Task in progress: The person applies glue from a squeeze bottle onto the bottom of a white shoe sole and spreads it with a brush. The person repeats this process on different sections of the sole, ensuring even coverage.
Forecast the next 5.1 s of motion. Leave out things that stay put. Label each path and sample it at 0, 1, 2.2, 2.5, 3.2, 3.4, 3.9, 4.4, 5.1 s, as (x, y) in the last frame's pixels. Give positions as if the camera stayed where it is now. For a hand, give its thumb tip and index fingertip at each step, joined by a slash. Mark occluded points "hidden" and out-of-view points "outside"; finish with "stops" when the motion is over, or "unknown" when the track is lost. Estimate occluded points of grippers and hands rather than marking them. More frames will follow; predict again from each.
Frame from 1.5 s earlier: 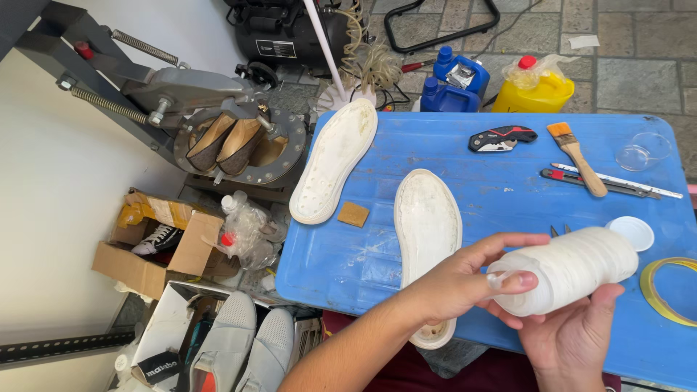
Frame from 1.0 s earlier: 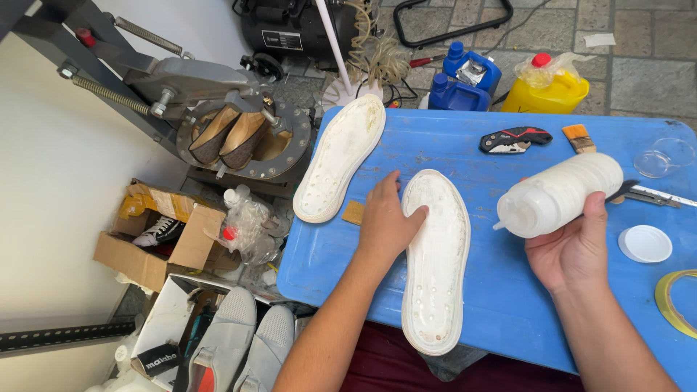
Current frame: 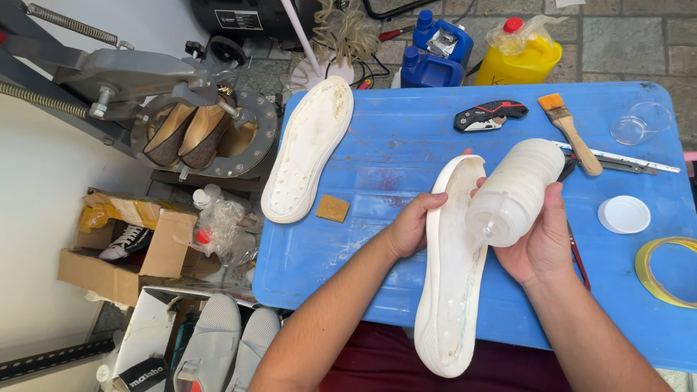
white shoe sole: (452, 267) (411, 265) (413, 266) (409, 271) (402, 273) (402, 271) (403, 267) (399, 265) (373, 270)
white squeeze bottle: (516, 192) (561, 154) (571, 175) (570, 186) (556, 211) (555, 217) (552, 232) (540, 232) (489, 137)
black brush: (567, 169) hidden hidden hidden hidden hidden hidden (636, 233) (511, 178)
left hand: (445, 190)/(478, 194) (411, 165)/(469, 185) (408, 164)/(467, 180) (407, 164)/(464, 178) (406, 162)/(460, 176) (404, 162)/(458, 176) (401, 161)/(457, 172) (398, 156)/(455, 166) (396, 162)/(441, 172)
right hand: (565, 184)/(506, 167) (546, 173)/(616, 146) (554, 190)/(622, 165) (551, 201)/(619, 172) (542, 226)/(608, 183) (541, 230)/(603, 192) (540, 241)/(581, 206) (569, 245)/(559, 209) (523, 132)/(476, 145)

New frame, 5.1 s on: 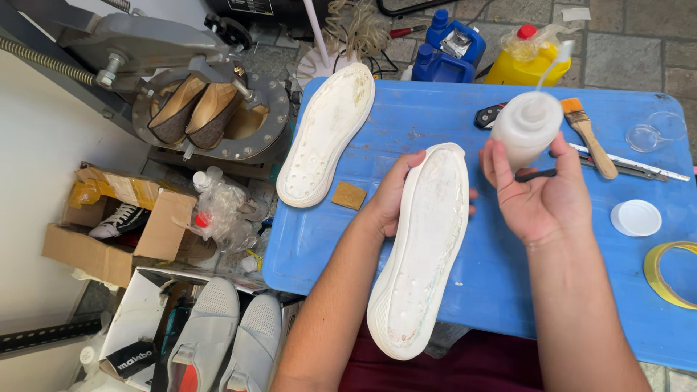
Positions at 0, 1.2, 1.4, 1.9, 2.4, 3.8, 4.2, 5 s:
white shoe sole: (425, 250) (457, 282) (459, 280) (463, 273) (465, 270) (466, 255) (465, 249) (464, 243)
white squeeze bottle: (525, 131) (540, 128) stops
black brush: (537, 174) (527, 190) (533, 187) (550, 205) (544, 202) (539, 206) (525, 209) (520, 212)
left hand: (423, 151)/(467, 164) (439, 178)/(484, 187) (442, 177)/(485, 187) (435, 176)/(474, 167) (433, 177)/(466, 162) (420, 172)/(448, 149) (416, 171)/(442, 146) (412, 172)/(434, 144)
right hand: (555, 129)/(503, 140) (522, 194)/(552, 186) (528, 191)/(558, 186) (542, 203)/(582, 206) (531, 199)/(566, 202) (528, 204)/(559, 206) (517, 204)/(546, 209) (513, 215)/(542, 216)

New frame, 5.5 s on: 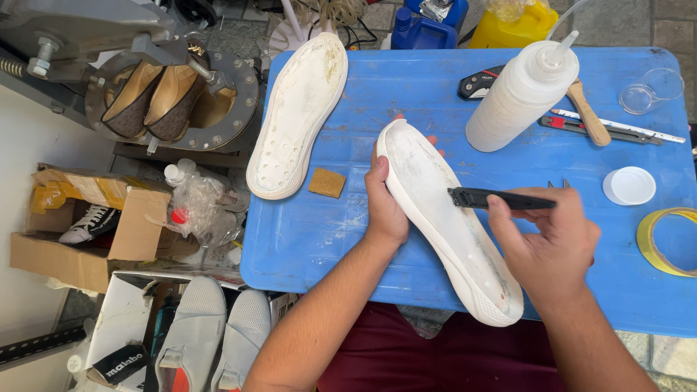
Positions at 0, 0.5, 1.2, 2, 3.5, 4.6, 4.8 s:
white shoe sole: (446, 222) (448, 219) (451, 215) (450, 216) (451, 214) (432, 205) (432, 196)
black brush: (502, 200) (520, 207) (538, 216) (508, 206) (506, 192) (596, 218) (557, 298)
left hand: (381, 155)/(403, 118) (381, 155)/(401, 117) (382, 158)/(400, 114) (381, 162)/(400, 114) (382, 158)/(403, 111) (352, 152)/(376, 106) (358, 148)/(368, 105)
right hand: (498, 199)/(530, 195) (507, 204)/(538, 205) (528, 217)/(565, 213) (501, 208)/(529, 204) (493, 193)/(520, 187) (628, 211)/(635, 187) (570, 262)/(542, 236)

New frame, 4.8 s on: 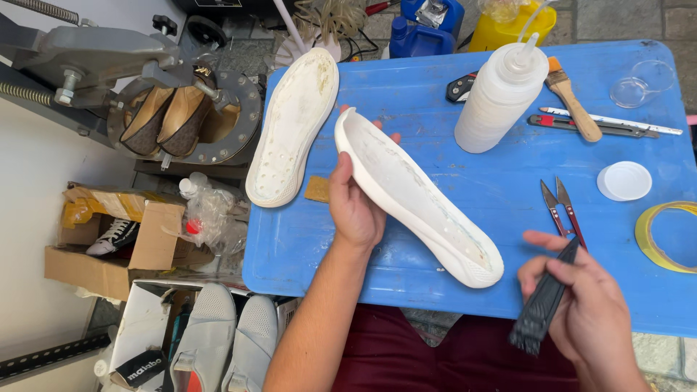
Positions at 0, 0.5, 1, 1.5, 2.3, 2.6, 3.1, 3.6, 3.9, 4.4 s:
white shoe sole: (415, 200) (415, 197) (383, 142) (393, 151) (394, 153) stops
white squeeze bottle: (500, 97) (500, 97) (500, 97) (499, 96) (514, 136) (512, 129) (507, 130) (511, 157) (512, 176) (517, 202)
black brush: (544, 297) (509, 312) (502, 212) (482, 167) (548, 174) (545, 168) (541, 171) (550, 195) (550, 212) (559, 237)
left hand: (341, 157)/(353, 117) (376, 176)/(407, 155) (349, 121)/(385, 116) (382, 146)/(372, 119) (389, 149)/(374, 137) stops
right hand: (555, 261)/(528, 237) (513, 280)/(489, 265) (543, 141)/(517, 154) (527, 93)/(475, 91) (506, 152)/(552, 132) (505, 149)/(557, 119) (500, 149)/(543, 124) (506, 173)/(540, 143) (507, 190)/(536, 166) (512, 216)/(537, 194)

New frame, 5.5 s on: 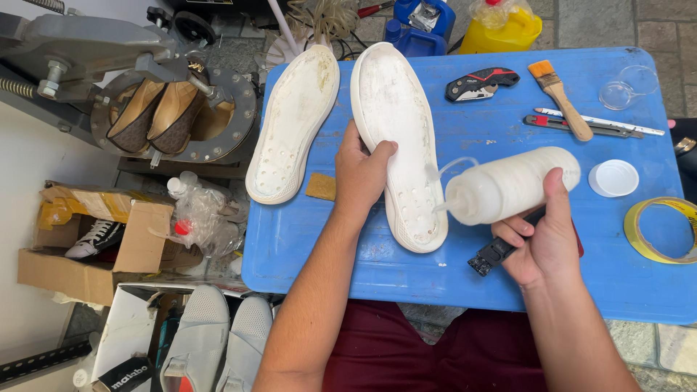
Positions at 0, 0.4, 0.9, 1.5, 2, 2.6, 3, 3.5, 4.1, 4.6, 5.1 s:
white shoe sole: (400, 146) (401, 151) (403, 152) (406, 149) (404, 149) (405, 149) (405, 150) (404, 148) (399, 142) (393, 134) (391, 130)
white squeeze bottle: (512, 185) (515, 121) (536, 110) stops
black brush: (503, 246) (494, 197) (521, 238) (502, 176) (478, 172) (484, 190) (499, 194) (498, 199) (505, 201) (516, 198) (498, 205)
left hand: (391, 143)/(381, 123) (391, 143)/(381, 125) (393, 143)/(377, 132) (397, 143)/(368, 123) (396, 144)/(367, 123) (396, 145)/(367, 124) (395, 145)/(367, 124) (392, 143)/(366, 123) (390, 141)/(362, 121) (387, 139)/(355, 119) (388, 139)/(353, 119)
right hand: (565, 170)/(525, 175) (542, 122)/(490, 122) (583, 180)/(520, 182) (495, 185)/(498, 162) (472, 171)/(468, 163) (477, 188)/(472, 180) (488, 189)/(482, 181) (490, 198)/(484, 188) (495, 198)/(490, 189) (507, 195)/(503, 185) (492, 205)/(488, 196)

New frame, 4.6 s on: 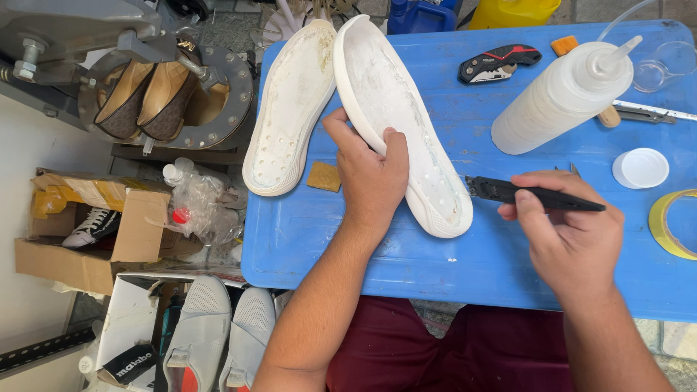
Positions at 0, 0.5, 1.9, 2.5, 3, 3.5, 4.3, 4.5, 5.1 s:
white shoe sole: (399, 125) (397, 121) (380, 169) (387, 204) (411, 283) (427, 287) (433, 284) stops
black brush: (534, 196) (513, 202) (529, 188) (522, 188) (552, 196) (530, 199) (549, 199) (524, 195) (539, 199)
left hand: (392, 131)/(358, 109) (394, 130)/(355, 109) (405, 200)/(379, 165) (428, 232)/(342, 137) (460, 276)/(417, 221) (480, 300)/(420, 246) (477, 291)/(422, 245) (476, 291)/(430, 252) (478, 284)/(423, 247)
right hand: (524, 193)/(519, 181) (506, 202)/(502, 193) (518, 185)/(516, 176) (513, 189)/(510, 178) (555, 189)/(543, 181) (524, 195)/(517, 186) (541, 194)/(534, 185) (522, 189)/(514, 182) (524, 194)/(522, 184)

